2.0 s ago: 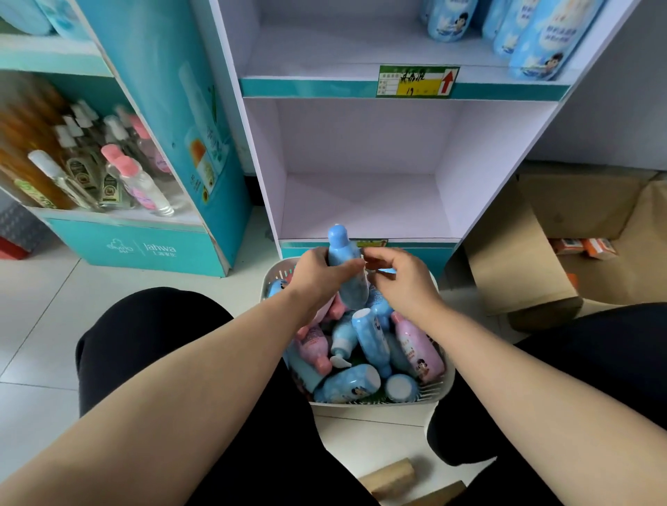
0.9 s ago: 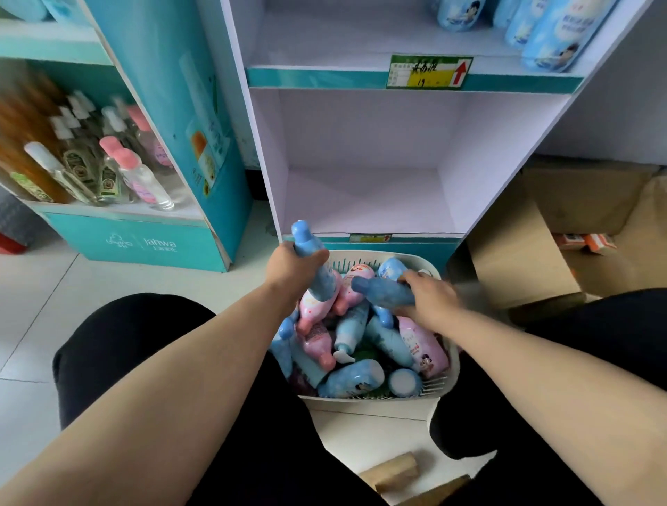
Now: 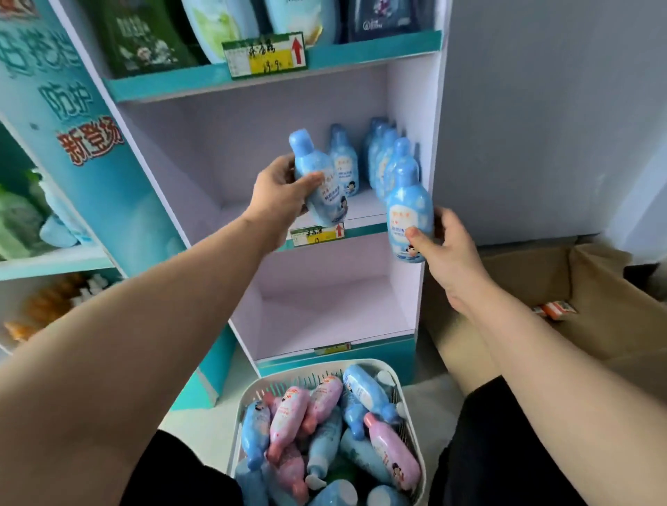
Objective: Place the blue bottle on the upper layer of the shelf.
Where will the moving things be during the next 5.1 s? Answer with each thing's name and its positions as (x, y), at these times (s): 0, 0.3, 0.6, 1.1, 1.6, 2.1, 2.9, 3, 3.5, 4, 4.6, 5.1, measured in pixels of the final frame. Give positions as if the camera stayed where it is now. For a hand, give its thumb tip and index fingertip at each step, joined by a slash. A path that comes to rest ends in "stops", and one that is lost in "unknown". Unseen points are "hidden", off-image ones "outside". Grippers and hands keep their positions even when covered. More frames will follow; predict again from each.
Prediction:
blue baby wash bottle: (319, 182) (332, 181) (339, 185) (345, 179) (350, 175) (346, 160) stops
blue baby wash bottle: (409, 214) (411, 212) (417, 214) (403, 216) (405, 216) (380, 218) (353, 190) (354, 189) (360, 195) stops
left hand: (318, 175)/(315, 165) (333, 175)/(328, 163) (350, 187)/(337, 173) (349, 191)/(332, 175) (349, 181)/(332, 163) (380, 216)/(376, 199) (355, 181)/(339, 165) (356, 181)/(341, 165) (325, 211)/(328, 190) (278, 387)/(289, 372) (296, 374)/(300, 361) (307, 390)/(313, 379)
right hand: (406, 227)/(419, 207) (412, 220)/(421, 202) (416, 223)/(425, 205) (404, 225)/(412, 207) (405, 224)/(415, 204) (385, 228)/(392, 200) (379, 257)/(389, 217) (378, 257)/(388, 217) (375, 276)/(377, 242) (369, 380)/(366, 358) (365, 404)/(377, 379) (367, 391)/(375, 367)

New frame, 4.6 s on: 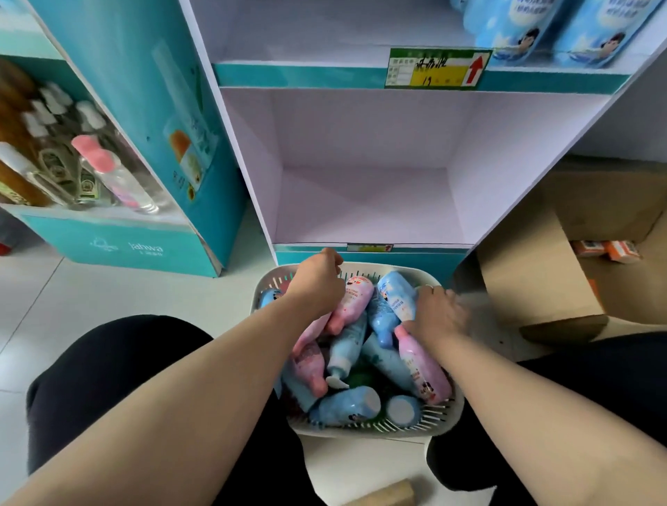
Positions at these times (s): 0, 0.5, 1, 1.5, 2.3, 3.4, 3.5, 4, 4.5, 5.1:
blue baby wash bottle: (400, 296) (407, 297) (414, 335) (419, 310) (394, 312) (553, 106) (533, 97) (507, 79) (531, 88) (516, 94)
blue baby wash bottle: (346, 407) (346, 407) (363, 406) (358, 311) (346, 291) outside outside outside outside outside
left hand: (333, 275)/(338, 259) (344, 295)/(350, 282) (365, 418)/(373, 386) (354, 320)/(340, 290) (350, 308)/(333, 296) (436, 13)/outside outside (430, 27)/outside outside outside
right hand: (403, 318)/(421, 293) (412, 307)/(426, 282) (415, 346)/(414, 313) (414, 323)/(422, 282) (383, 304)/(395, 283) (554, 75)/(603, 16) (532, 69)/(574, 14) (506, 59)/(536, 7) (523, 71)/(550, 29) (505, 88)/(528, 40)

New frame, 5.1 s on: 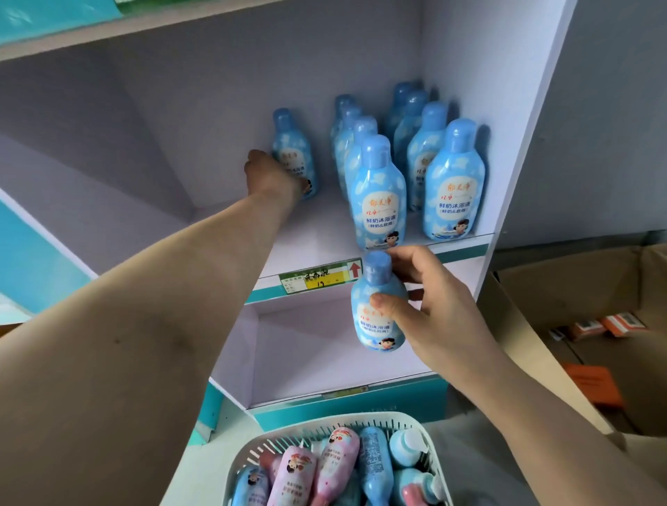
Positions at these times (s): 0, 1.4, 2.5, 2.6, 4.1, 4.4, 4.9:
blue baby wash bottle: (378, 303) (295, 186) (293, 157) stops
blue baby wash bottle: (293, 154) (285, 126) stops
blue baby wash bottle: (375, 462) (375, 462) (375, 462) (375, 462) (369, 478) (355, 484) (338, 476)
blue baby wash bottle: (251, 488) (251, 488) (251, 488) (251, 488) (251, 488) (251, 493) (242, 503)
left hand: (310, 179)/(268, 159) (301, 194)/(283, 179) (265, 265)/(282, 241) (278, 327)/(295, 306) (261, 435)/(270, 420) outside outside
right hand: (372, 295)/(376, 259) (376, 280)/(366, 260) (379, 310)/(365, 267) (374, 336)/(356, 303) (364, 472)/(361, 450) (354, 491)/(347, 467) (336, 469)/(320, 444)

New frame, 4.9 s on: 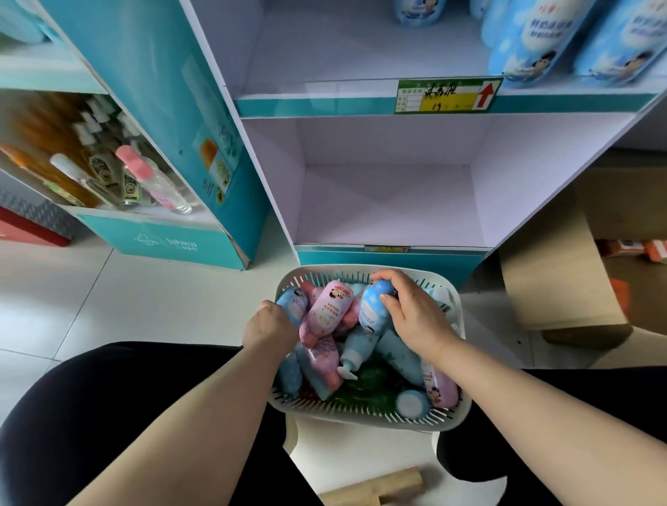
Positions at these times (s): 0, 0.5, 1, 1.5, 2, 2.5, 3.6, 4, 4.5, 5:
blue baby wash bottle: (376, 305) (406, 296) (563, 171) (579, 172) (559, 176) (599, 50) outside outside (438, 65) (438, 65)
blue baby wash bottle: (291, 308) (309, 294) (406, 19) outside outside outside stops
left hand: (285, 322)/(269, 313) (291, 273)/(284, 249) outside outside outside outside (455, 22)/outside (457, 39)/outside (357, 223)/(359, 201) (351, 290)/(351, 278)
right hand: (385, 295)/(374, 275) (417, 271)/(412, 244) (576, 103)/(567, 56) (563, 132)/(550, 95) (539, 146)/(519, 116) (568, 13)/outside (531, 116)/(529, 70) (525, 131)/(534, 61) (462, 247)/(449, 218) (427, 330)/(413, 315)

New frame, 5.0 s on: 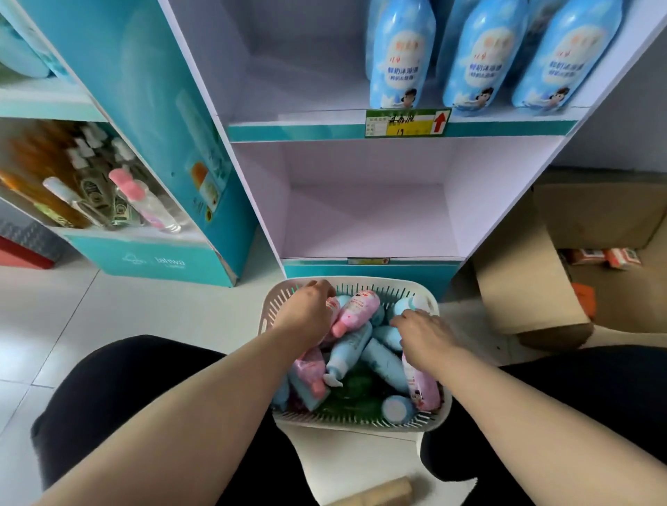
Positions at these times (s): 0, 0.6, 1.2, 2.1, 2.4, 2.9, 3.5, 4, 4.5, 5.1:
blue baby wash bottle: (397, 409) (391, 408) (363, 352) (361, 352) (362, 347) (364, 340) (387, 280) (431, 189) (431, 164) (417, 170)
blue baby wash bottle: (280, 394) (280, 394) (280, 394) (280, 394) (280, 389) (290, 363) (348, 280) (360, 140) (330, 10) (336, 31)
left hand: (334, 298)/(335, 288) (299, 303)/(306, 288) (308, 319)/(306, 314) (279, 374)/(297, 344) (281, 378)/(290, 353) (286, 363)/(278, 331) (354, 313)/(347, 255) (367, 172)/(346, 144) (354, 40)/(292, 18) (328, 85)/outside
right hand: (407, 335)/(394, 322) (389, 410)/(383, 405) (382, 370)/(381, 330) (350, 365)/(364, 331) (351, 363)/(367, 330) (350, 354)/(366, 321) (371, 286)/(400, 259) (401, 203)/(434, 152) (405, 178)/(431, 136) (390, 188)/(414, 147)

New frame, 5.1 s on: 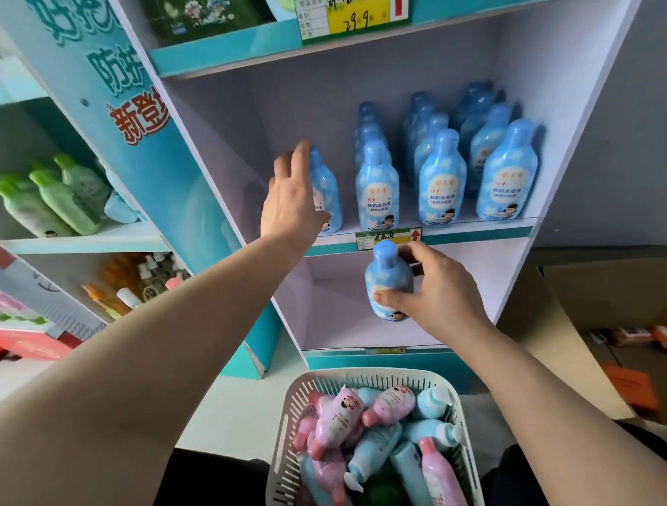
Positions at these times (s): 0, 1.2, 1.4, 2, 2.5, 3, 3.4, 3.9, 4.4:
blue baby wash bottle: (389, 282) (406, 273) (407, 272) (356, 249) (309, 185) (316, 188) (323, 167) (326, 160) (318, 169)
blue baby wash bottle: (322, 192) (332, 145) (329, 145) (320, 133) stops
left hand: (325, 217)/(306, 143) (327, 163)/(315, 106) (321, 156)/(305, 102) (360, 242)/(351, 212) (307, 168)/(297, 149) (332, 213)/(295, 189) (336, 186)/(303, 164) (340, 183)/(303, 162) (322, 326)/(323, 306)
right hand: (373, 295)/(389, 261) (395, 296)/(401, 264) (397, 290)/(402, 256) (341, 254)/(358, 212) (401, 236)/(399, 213) (409, 255)/(397, 235) (410, 249)/(397, 231) (406, 245)/(397, 227) (402, 301)/(390, 266)

